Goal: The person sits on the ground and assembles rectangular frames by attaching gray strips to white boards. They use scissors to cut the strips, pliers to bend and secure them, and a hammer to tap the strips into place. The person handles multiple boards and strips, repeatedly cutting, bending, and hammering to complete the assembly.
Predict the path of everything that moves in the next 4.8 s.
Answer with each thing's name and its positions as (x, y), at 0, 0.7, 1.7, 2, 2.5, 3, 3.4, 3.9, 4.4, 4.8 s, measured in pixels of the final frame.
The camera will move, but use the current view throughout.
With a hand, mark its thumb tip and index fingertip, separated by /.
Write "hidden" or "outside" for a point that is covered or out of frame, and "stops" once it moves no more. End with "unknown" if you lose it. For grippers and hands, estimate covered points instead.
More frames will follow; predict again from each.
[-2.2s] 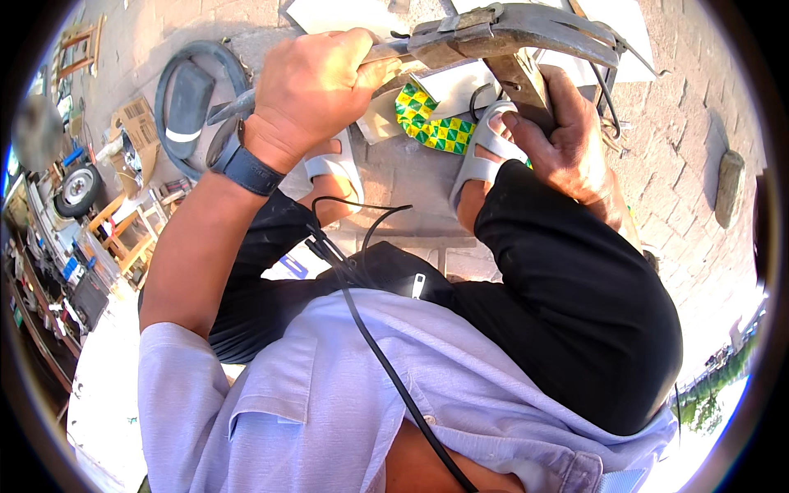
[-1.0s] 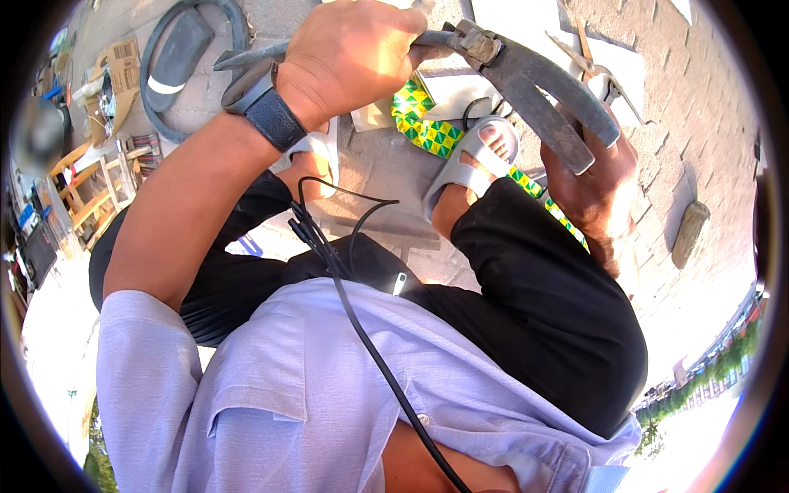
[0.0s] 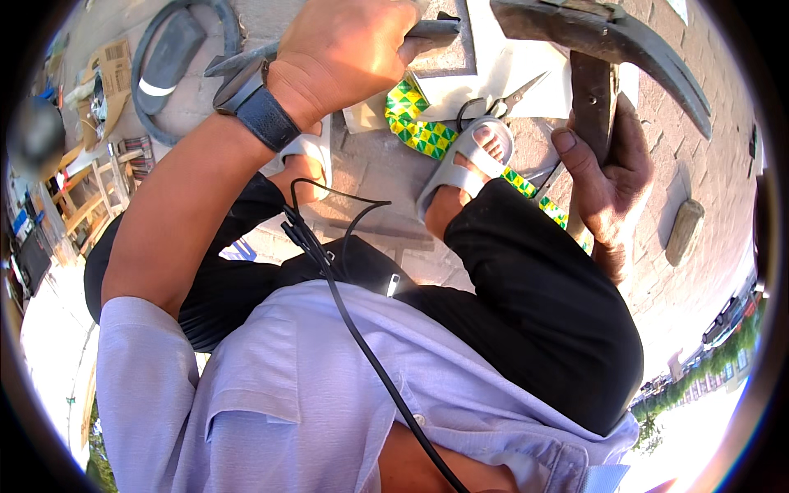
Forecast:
claw hammer with wooden handle: (593, 99) (573, 104) (550, 114) (551, 126) (556, 129) (557, 134) (587, 114) (537, 118) (536, 131) (551, 131)
white board edged with gray strips: (335, 44) (337, 57) (326, 75) (331, 71) (330, 70) (329, 66) (333, 67) (339, 74) (345, 69) (368, 56)
left hand: (423, 42)/(401, 30) (422, 62)/(393, 52) (390, 107)/(402, 87) (394, 102)/(406, 79) (393, 97)/(401, 78) (397, 90)/(405, 69) (399, 90)/(406, 70) (382, 112)/(397, 96) (382, 113)/(410, 79) (362, 80)/(393, 52)
right hand: (561, 136)/(581, 82) (556, 132)/(556, 77) (554, 144)/(550, 84) (555, 160)/(558, 91) (553, 162)/(556, 106) (565, 163)/(569, 98) (567, 137)/(551, 101) (527, 141)/(515, 102) (529, 152)/(517, 128) (542, 137)/(535, 137)

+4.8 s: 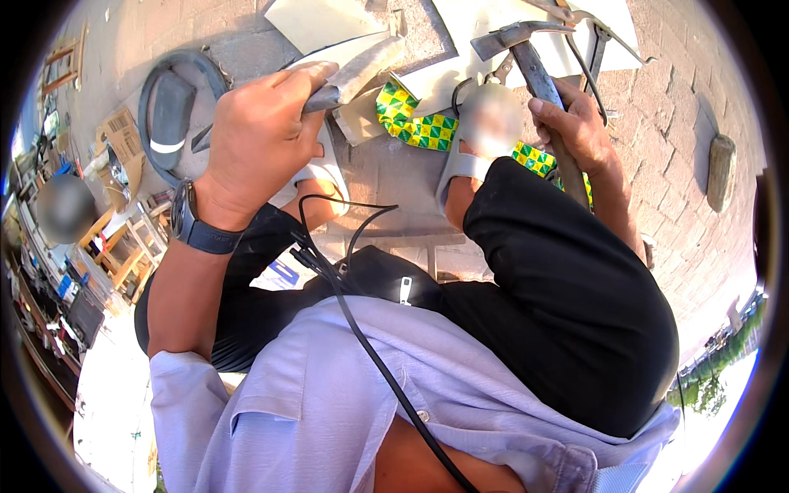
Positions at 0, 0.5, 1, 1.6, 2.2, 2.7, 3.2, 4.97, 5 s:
claw hammer with wooden handle: (544, 92) (568, 87) (552, 91) (542, 34) (562, 20) (549, 31) (551, 31) (531, 36) (531, 37)
white board edged with gray strips: (314, 80) outside outside outside outside outside outside outside outside
left hand: (319, 104)/(337, 67) (440, 21)/outside (458, 28)/outside (455, 25)/outside (449, 28)/outside (456, 25)/outside (454, 25)/outside (452, 22)/outside (452, 22)/outside
right hand: (534, 102)/(531, 103) (555, 86)/(552, 96) (541, 91)/(542, 92) (531, 31)/(540, 12) outside/(541, 6) (546, 41)/(535, 40) (545, 35)/(536, 29) (539, 73)/(543, 27) (539, 74)/(544, 28)

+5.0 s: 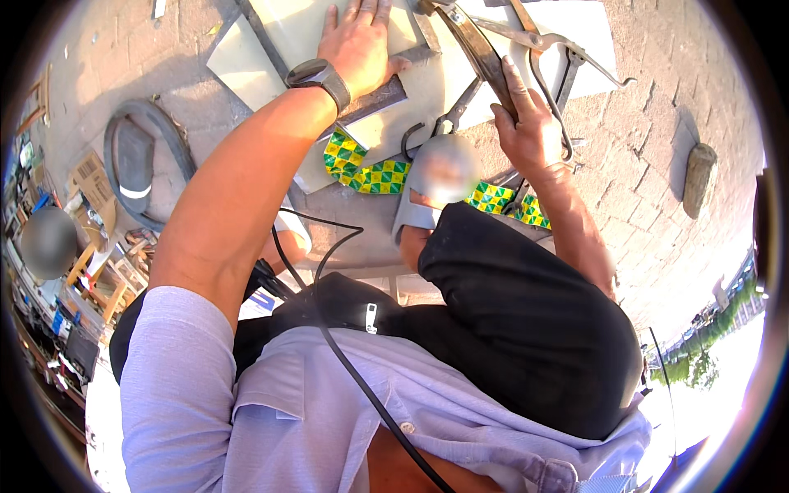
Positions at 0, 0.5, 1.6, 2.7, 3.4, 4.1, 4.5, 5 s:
claw hammer with wooden handle: (491, 71) (500, 100) (483, 104) (482, 35) (506, 5) outside outside outside
left hand: (403, 56)/outside (403, 53)/outside (406, 59)/outside (405, 55)/outside (402, 53)/outside (407, 54)/(394, 0) (407, 58)/outside (406, 45)/outside
right hand: (498, 111)/(506, 62) (504, 139)/(516, 95) (490, 157)/(502, 145) (467, 67)/(485, 59) (489, 19)/(496, 24) outside outside outside

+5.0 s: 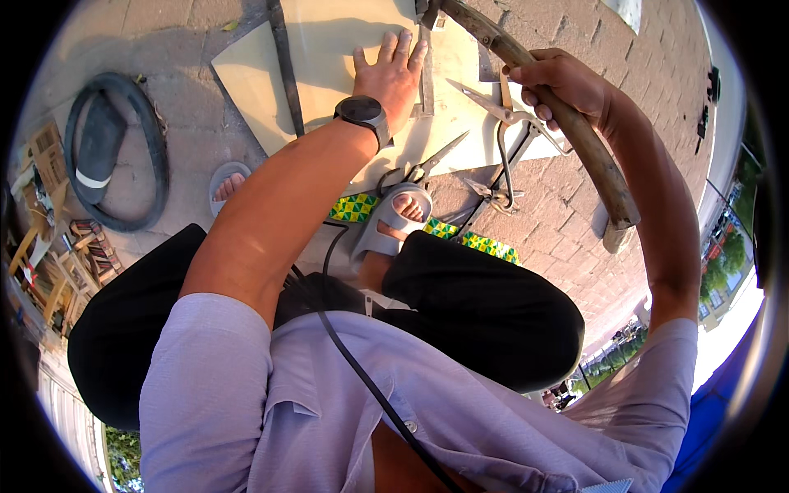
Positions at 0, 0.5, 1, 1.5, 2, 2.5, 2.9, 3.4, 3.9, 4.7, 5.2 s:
claw hammer with wooden handle: (524, 64) (540, 66) (517, 80) (482, 102) (498, 118) (486, 163) (479, 162) (481, 149) (483, 152) (484, 121) (474, 92)
left hand: (400, 95)/(420, 41) (400, 79)/(416, 41) (393, 87)/(416, 42) (390, 94)/(415, 37) (390, 92)/(414, 37) (389, 102)/(400, 46) (293, 67)/(263, 48) (367, 60)/outside (367, 52)/outside (382, 85)/(375, 3) (381, 87)/(372, 4)
right hand: (514, 74)/(517, 87) (517, 60)/(518, 73) (507, 92)/(509, 99) (475, 130)/(482, 120) (482, 141)/(483, 134) (476, 185)/(474, 187) (474, 187)/(465, 175) (480, 176)/(464, 160) (482, 178)/(465, 165) (474, 141)/(474, 148) (462, 107)/(463, 114)

